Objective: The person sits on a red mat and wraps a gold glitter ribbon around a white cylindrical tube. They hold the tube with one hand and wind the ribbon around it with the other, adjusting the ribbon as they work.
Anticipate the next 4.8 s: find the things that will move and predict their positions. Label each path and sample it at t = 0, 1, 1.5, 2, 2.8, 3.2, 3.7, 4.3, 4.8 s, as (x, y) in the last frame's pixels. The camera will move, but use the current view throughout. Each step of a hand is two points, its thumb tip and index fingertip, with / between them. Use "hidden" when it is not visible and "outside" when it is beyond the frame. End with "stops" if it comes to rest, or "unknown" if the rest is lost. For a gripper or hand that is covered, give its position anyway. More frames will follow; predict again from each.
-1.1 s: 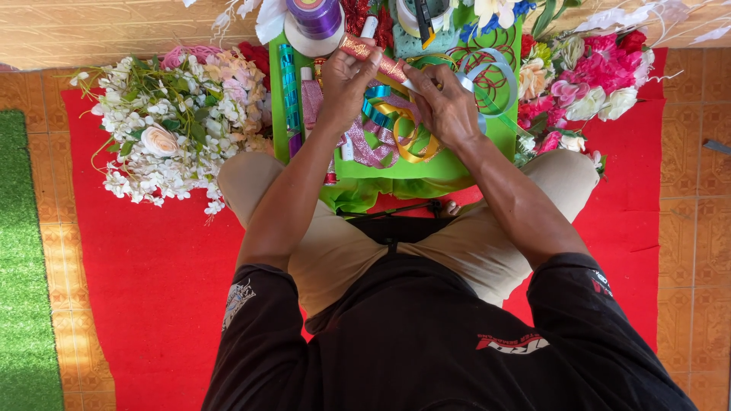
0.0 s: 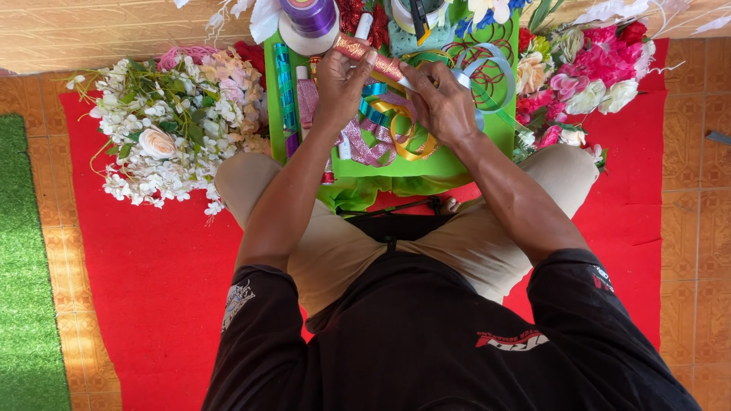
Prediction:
left hand: (373, 56)/(370, 48) (387, 71)/(372, 46) (389, 69)/(372, 44) (390, 71)/(376, 47) (365, 52)/(357, 30) (366, 54)/(359, 29) (370, 56)/(360, 30) (380, 63)/(365, 33) (390, 71)/(377, 43)

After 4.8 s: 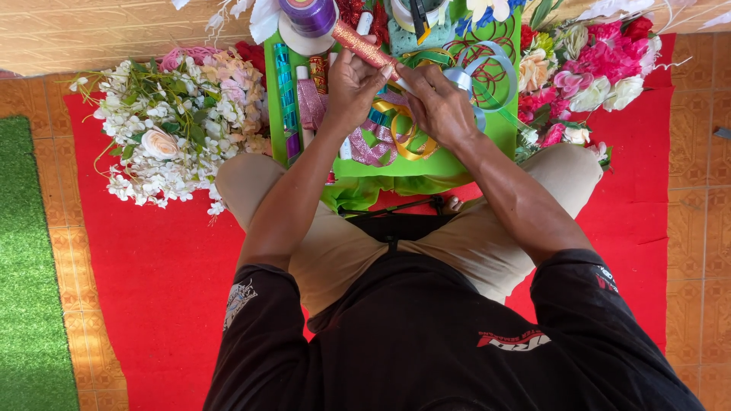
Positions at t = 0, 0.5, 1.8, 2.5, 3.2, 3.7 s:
left hand: (390, 70)/(376, 41) (387, 69)/(376, 36) (379, 59)/(368, 36) (380, 61)/(369, 35) (362, 51)/(361, 35) (367, 54)/(363, 40)

